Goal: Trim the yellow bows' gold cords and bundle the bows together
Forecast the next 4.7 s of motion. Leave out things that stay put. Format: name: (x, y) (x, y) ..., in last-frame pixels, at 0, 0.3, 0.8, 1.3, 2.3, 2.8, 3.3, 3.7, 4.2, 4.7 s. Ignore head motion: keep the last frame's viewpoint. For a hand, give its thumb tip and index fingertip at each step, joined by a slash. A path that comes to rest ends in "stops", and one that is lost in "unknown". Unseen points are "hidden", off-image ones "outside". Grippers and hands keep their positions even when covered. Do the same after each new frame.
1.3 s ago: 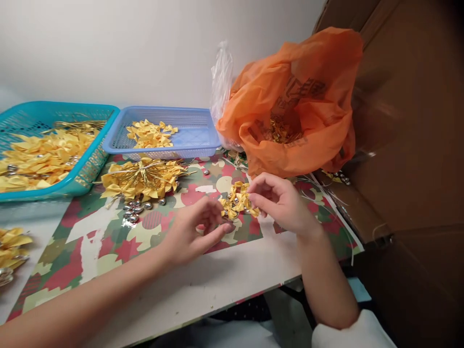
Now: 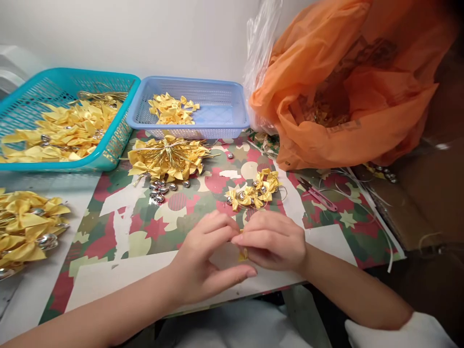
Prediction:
small bunch of yellow bows with gold loops: (242, 246) (230, 229) (213, 205) (229, 201) (220, 209) (213, 199) (223, 203) (226, 199) (228, 197) (229, 202)
yellow bow with gold cord: (238, 197) (238, 197) (243, 198) (234, 217) (235, 218) hidden hidden hidden hidden hidden
yellow bow with gold cord: hidden hidden hidden hidden hidden (251, 196) (234, 210) (232, 229) (238, 225) (240, 222)
left hand: (252, 262)/(243, 252) (247, 252)/(241, 266) (221, 206)/(223, 190) (233, 218)/(233, 206) (227, 209)/(225, 208) (213, 196)/(212, 191) (226, 215)/(233, 198) (240, 226)/(237, 202) (243, 231)/(245, 216) (244, 229)/(242, 223)
right hand: (242, 244)/(235, 249) (245, 235)/(239, 239) (253, 197)/(247, 203) (248, 222)/(240, 228) (247, 213)/(241, 220) (265, 187)/(256, 194) (237, 220)/(238, 212) (240, 221)/(233, 230) (234, 213)/(238, 214) (317, 197)/(324, 191)

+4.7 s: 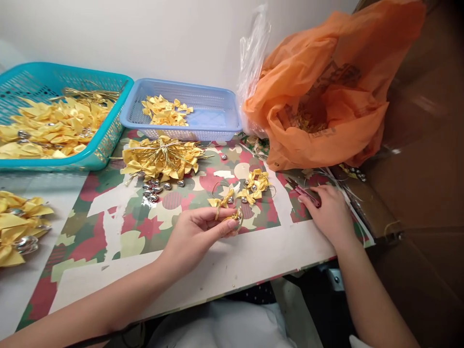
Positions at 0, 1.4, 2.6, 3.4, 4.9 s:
pink-handled thread snips: (304, 194) (234, 221) (244, 219) (245, 219) (242, 223)
yellow bow with gold cord: (236, 217) (224, 218) (232, 218) (227, 215) (224, 224)
left hand: (240, 222)/(238, 217) (237, 221)/(240, 221) (236, 218)/(238, 212) (235, 221)/(235, 204) (231, 211)/(230, 221)
right hand: (303, 195)/(309, 189) (238, 225)/(226, 219) (244, 221)/(235, 211) (248, 226)/(241, 208) (244, 226)/(241, 215)

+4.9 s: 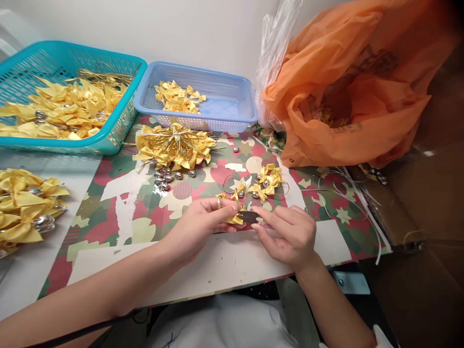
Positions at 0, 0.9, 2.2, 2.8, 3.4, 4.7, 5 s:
pink-handled thread snips: (254, 218) (269, 215) (284, 168) (285, 172) (290, 179) (308, 160) (286, 168)
small bunch of yellow bows with gold loops: (228, 196) (229, 196) (210, 182) (217, 194) (212, 191) stops
yellow bow with gold cord: (258, 190) (258, 190) (250, 187) (239, 203) (241, 203) hidden hidden
left hand: (243, 205)/(242, 215) (245, 206)/(243, 214) (227, 187)/(230, 175) (239, 200)/(238, 195) (233, 199)/(232, 194) (237, 197)/(232, 173) (238, 199)/(237, 186)
right hand: (256, 222)/(253, 210) (265, 221)/(263, 211) (249, 176)/(275, 184) (241, 187)/(270, 193) (247, 186)/(272, 197) (267, 179)/(293, 181) (261, 181)/(277, 184)

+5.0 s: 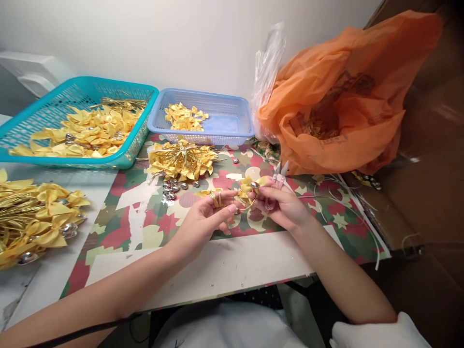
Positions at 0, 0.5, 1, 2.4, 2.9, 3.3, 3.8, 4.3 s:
pink-handled thread snips: (279, 177) (270, 183) (284, 179) (286, 178) (283, 181) (280, 184) (287, 197) (287, 195)
small bunch of yellow bows with gold loops: (213, 197) (204, 192) (218, 199) (211, 193) (210, 197) (210, 198) (207, 198) (204, 200)
yellow bow with gold cord: (247, 190) (242, 205) (240, 203) hidden hidden hidden hidden hidden
left hand: (238, 206)/(237, 194) (243, 216)/(240, 195) (242, 209)/(241, 217) (233, 200)/(229, 200) (241, 214)/(234, 202) (239, 214)/(241, 209) (241, 222)/(237, 206) (238, 220)/(228, 221)
right hand: (258, 189)/(273, 192) (248, 199)/(265, 202) (251, 197)/(271, 199) (251, 196)/(272, 198) (244, 199)/(269, 204) (242, 200)/(267, 204) (245, 204)/(273, 212) (245, 203)/(274, 213)

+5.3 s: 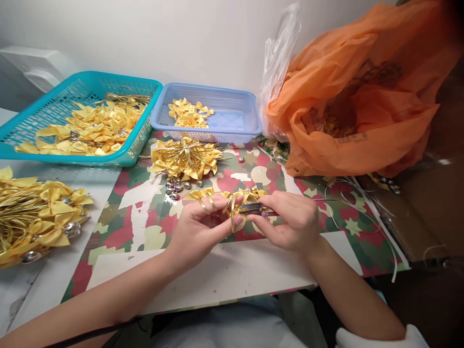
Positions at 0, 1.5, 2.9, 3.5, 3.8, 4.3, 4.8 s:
pink-handled thread snips: (254, 209) (271, 200) (241, 231) (283, 197) (277, 198) (275, 198) (272, 197)
small bunch of yellow bows with gold loops: (203, 198) (209, 201) (198, 186) (205, 205) (206, 205) (196, 201) (199, 204)
yellow bow with gold cord: (235, 204) (244, 212) hidden hidden hidden hidden hidden
yellow bow with gold cord: hidden hidden (245, 196) (235, 218) (230, 222) stops
left hand: (247, 224)/(243, 215) (240, 220)/(249, 206) (213, 197)/(219, 174) (227, 220)/(232, 211) (222, 216)/(231, 217) (218, 222)/(222, 216) (209, 220)/(219, 222)
right hand: (248, 214)/(260, 213) (249, 204)/(259, 212) (241, 213)/(244, 229) (249, 212)/(272, 216) (243, 211)/(267, 216) (242, 208)/(267, 215) (239, 206)/(265, 213)

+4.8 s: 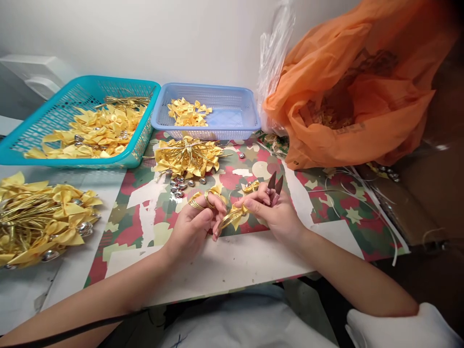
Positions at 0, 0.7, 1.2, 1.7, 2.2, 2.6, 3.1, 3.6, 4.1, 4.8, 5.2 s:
pink-handled thread snips: (274, 189) (237, 215) (250, 258) (249, 262) (256, 259) (270, 240) (269, 212) (263, 203) (315, 178) (298, 199) (293, 204)
small bunch of yellow bows with gold loops: (204, 198) (206, 194) (202, 198) (202, 195) (206, 201) (204, 201) (201, 201) (206, 201) (210, 202) (212, 204) (210, 201)
yellow bow with gold cord: hidden (261, 189) (261, 189) (261, 189) (261, 189) (261, 189) (261, 189) (261, 189) (265, 178) (239, 219) (238, 219)
left hand: (215, 212)/(225, 215) (216, 207)/(218, 170) (223, 210)/(224, 182) (215, 198)/(218, 181) (232, 214)/(237, 192) (232, 215)/(234, 196) (234, 219)/(236, 201) (229, 215)/(221, 218) (224, 208)/(227, 205) (238, 215)/(238, 212) (232, 214)/(234, 207)
right hand: (243, 198)/(268, 204) (246, 212)/(253, 219) (240, 225)/(250, 241) (236, 229)/(248, 244) (241, 225)/(255, 244) (240, 222)/(263, 236) (239, 218)/(261, 221) (241, 207)/(267, 212) (277, 174)/(301, 189) (259, 209)/(279, 215) (258, 212)/(276, 220)

